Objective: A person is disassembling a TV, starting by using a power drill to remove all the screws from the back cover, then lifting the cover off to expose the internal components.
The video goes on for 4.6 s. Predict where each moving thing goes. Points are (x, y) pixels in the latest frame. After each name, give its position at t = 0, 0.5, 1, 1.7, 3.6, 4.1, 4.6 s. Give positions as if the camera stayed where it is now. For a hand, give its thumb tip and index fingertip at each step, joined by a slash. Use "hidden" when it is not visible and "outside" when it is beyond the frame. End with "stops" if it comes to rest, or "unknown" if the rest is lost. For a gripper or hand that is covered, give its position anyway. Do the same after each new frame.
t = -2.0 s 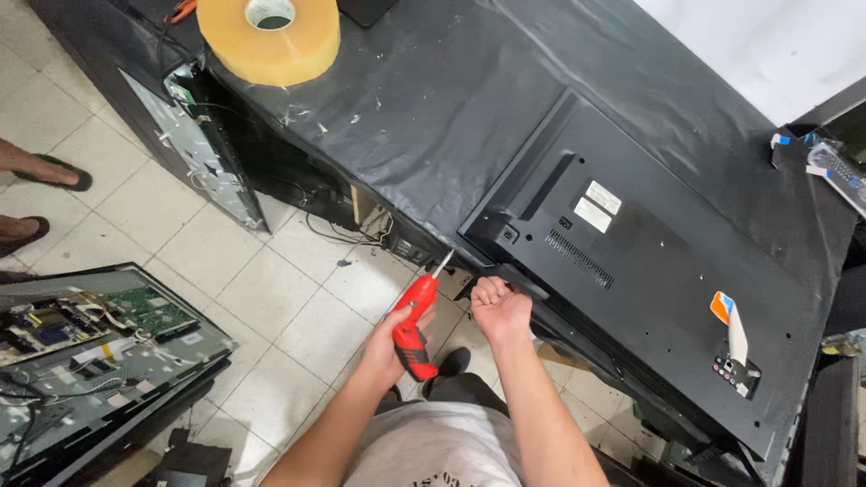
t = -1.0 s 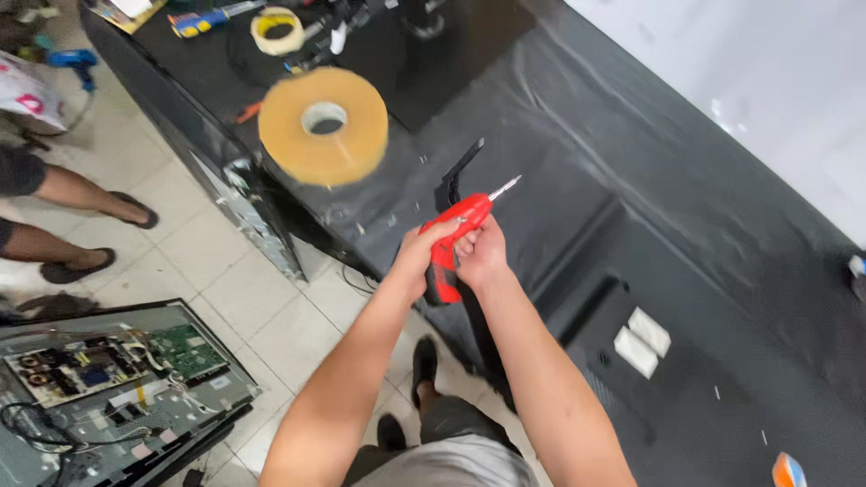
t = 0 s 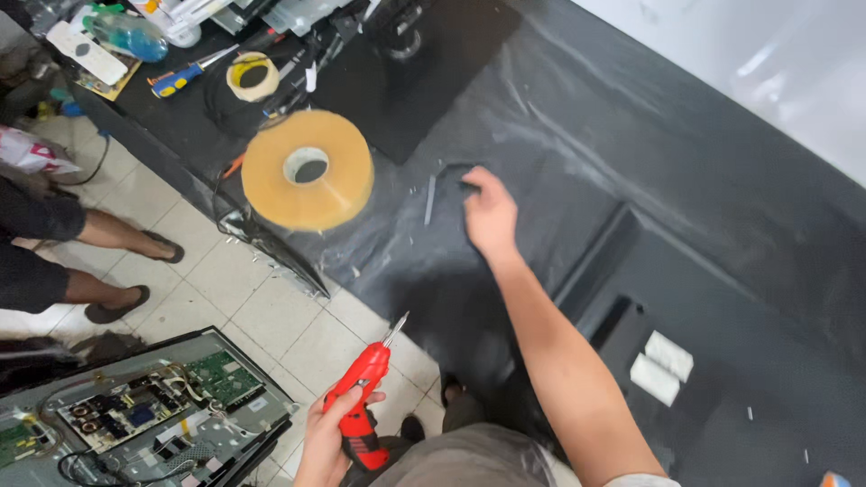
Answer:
red cordless screwdriver drill: (357, 392) outside outside outside hidden outside outside
left hand: (360, 386)/(368, 375) outside outside outside unknown
right hand: (476, 201)/(466, 177) outside outside outside unknown

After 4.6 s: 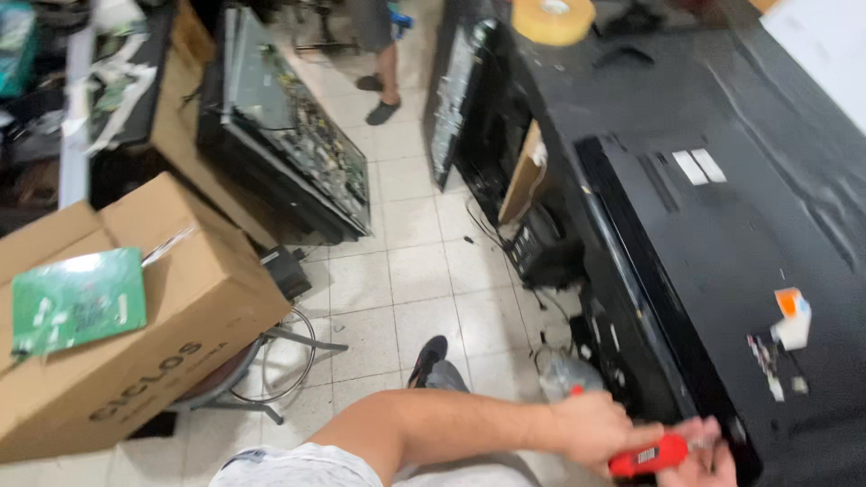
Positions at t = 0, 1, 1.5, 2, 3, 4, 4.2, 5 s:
red cordless screwdriver drill: (645, 456) (645, 420) (652, 418) (666, 425) (666, 425) (662, 430) (665, 430) (658, 432)
left hand: (623, 475)/(658, 432) (617, 444)/(658, 398) (625, 442)/(662, 394) (630, 443)/(673, 397) (637, 444)/(672, 399) (632, 451)/(670, 404) (640, 458)/(668, 402) (636, 458)/(662, 403)

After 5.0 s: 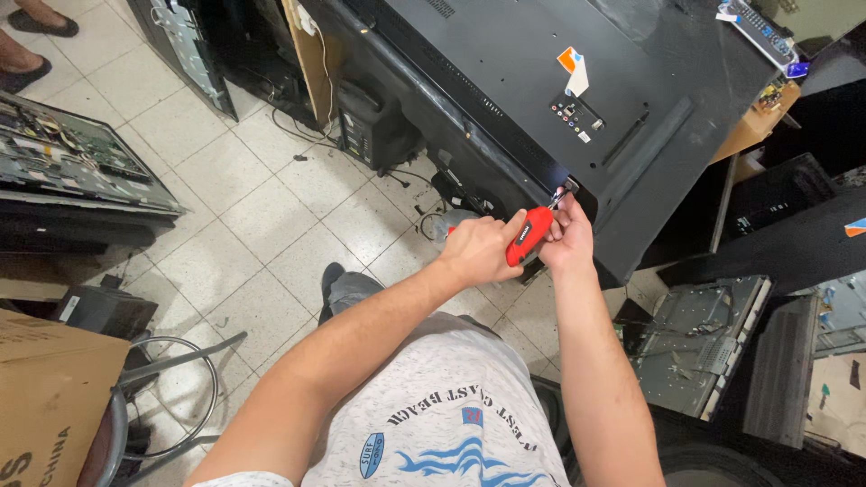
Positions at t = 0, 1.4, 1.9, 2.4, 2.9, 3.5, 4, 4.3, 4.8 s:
red cordless screwdriver drill: (528, 237) (409, 208) (401, 190) (327, 147) (196, 37) outside outside outside outside
black V-shaped TV stand leg: (570, 189) hidden hidden hidden outside outside outside outside outside
left hand: (522, 267)/(522, 212) (419, 236)/(416, 203) (411, 223)/(408, 204) (337, 184)/(338, 159) (212, 84)/(212, 60) outside outside outside outside

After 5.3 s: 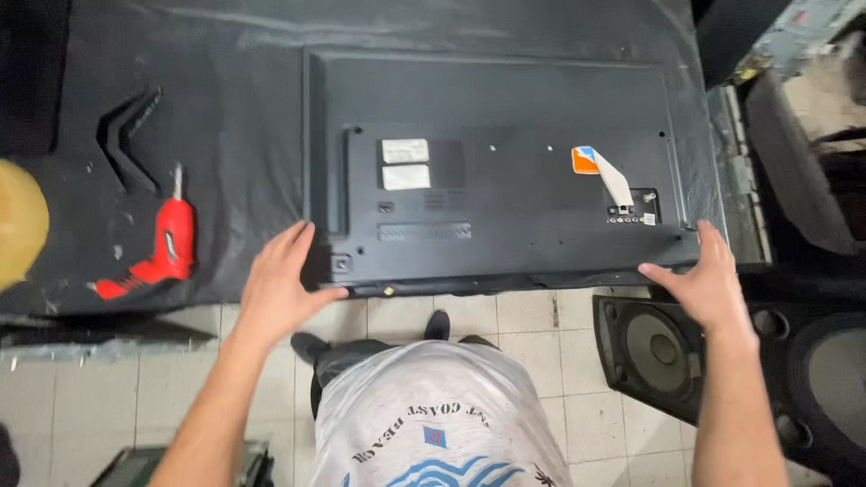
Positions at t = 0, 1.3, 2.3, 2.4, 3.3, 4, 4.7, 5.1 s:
red cordless screwdriver drill: (165, 248) (184, 236) (330, 367) (328, 364) (323, 357) stops
left hand: (341, 290)/(309, 226) (200, 250)/(161, 253) (329, 349)/(340, 348) (328, 347)/(334, 340) (336, 349)/(322, 340) (338, 346)/(328, 336) stops
right hand: (643, 268)/(698, 223) (622, 275)/(634, 244) (327, 285)/(320, 280) (327, 284)/(320, 281) (333, 288)/(321, 285) (339, 277)/(325, 276) stops

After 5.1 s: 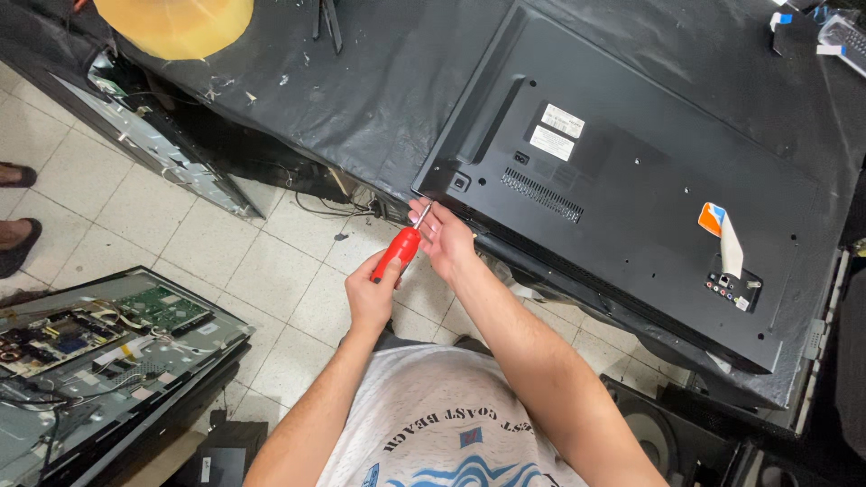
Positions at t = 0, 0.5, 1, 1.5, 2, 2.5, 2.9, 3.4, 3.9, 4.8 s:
red cordless screwdriver drill: (396, 256) (399, 258) (264, 294) (410, 284) (416, 383) (416, 388) (400, 360) (526, 309) (567, 310) (569, 310)
left hand: (397, 262)/(393, 252) (398, 264)/(394, 253) (273, 300)/(261, 290) (417, 291)/(408, 278) (423, 386)/(421, 381) (424, 393)/(414, 380) (411, 362)/(404, 342) (529, 314)/(523, 303) (579, 319)/(558, 304) (580, 318)/(562, 301)
right hand: (433, 204)/(421, 197) (434, 206)/(422, 199) (264, 214)/(248, 213) (454, 205)/(444, 204) (451, 171)/(441, 167) (459, 170)/(446, 165) (482, 229)/(465, 232) (569, 286)/(565, 279) (585, 262)/(574, 257) (595, 260)/(576, 253)

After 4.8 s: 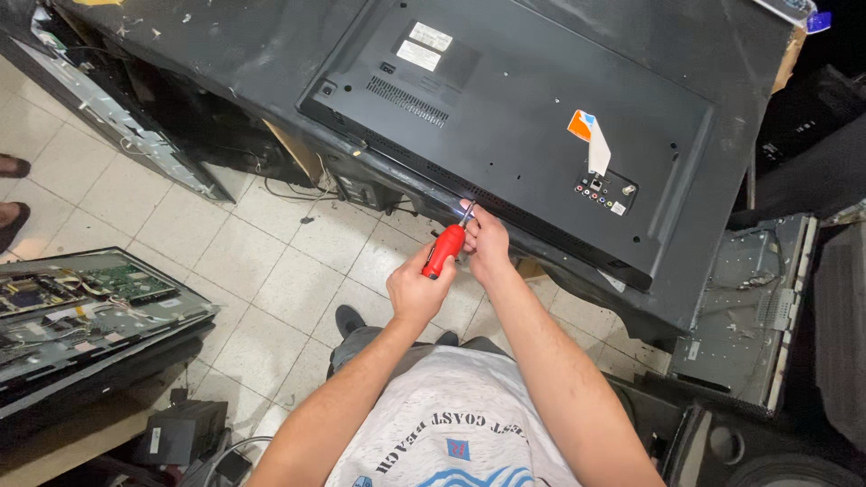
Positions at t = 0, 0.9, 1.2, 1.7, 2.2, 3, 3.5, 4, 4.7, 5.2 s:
red cordless screwdriver drill: (442, 252) (442, 253) (442, 253) (440, 255) (432, 263) (435, 278) (575, 333) (591, 341) stops
left hand: (452, 259)/(436, 243) (452, 259)/(436, 244) (451, 259)/(436, 245) (449, 261)/(435, 246) (442, 270)/(427, 253) (436, 291)/(435, 265) (563, 369)/(567, 311) (570, 370)/(595, 323) stops
right hand: (475, 205)/(460, 201) (477, 204)/(462, 201) (477, 205)/(462, 201) (476, 205)/(462, 201) (471, 203)/(463, 204) (508, 288)/(502, 285) (594, 282)/(583, 279) (604, 283)/(593, 284) (604, 286)/(591, 287) (604, 283)/(597, 292)

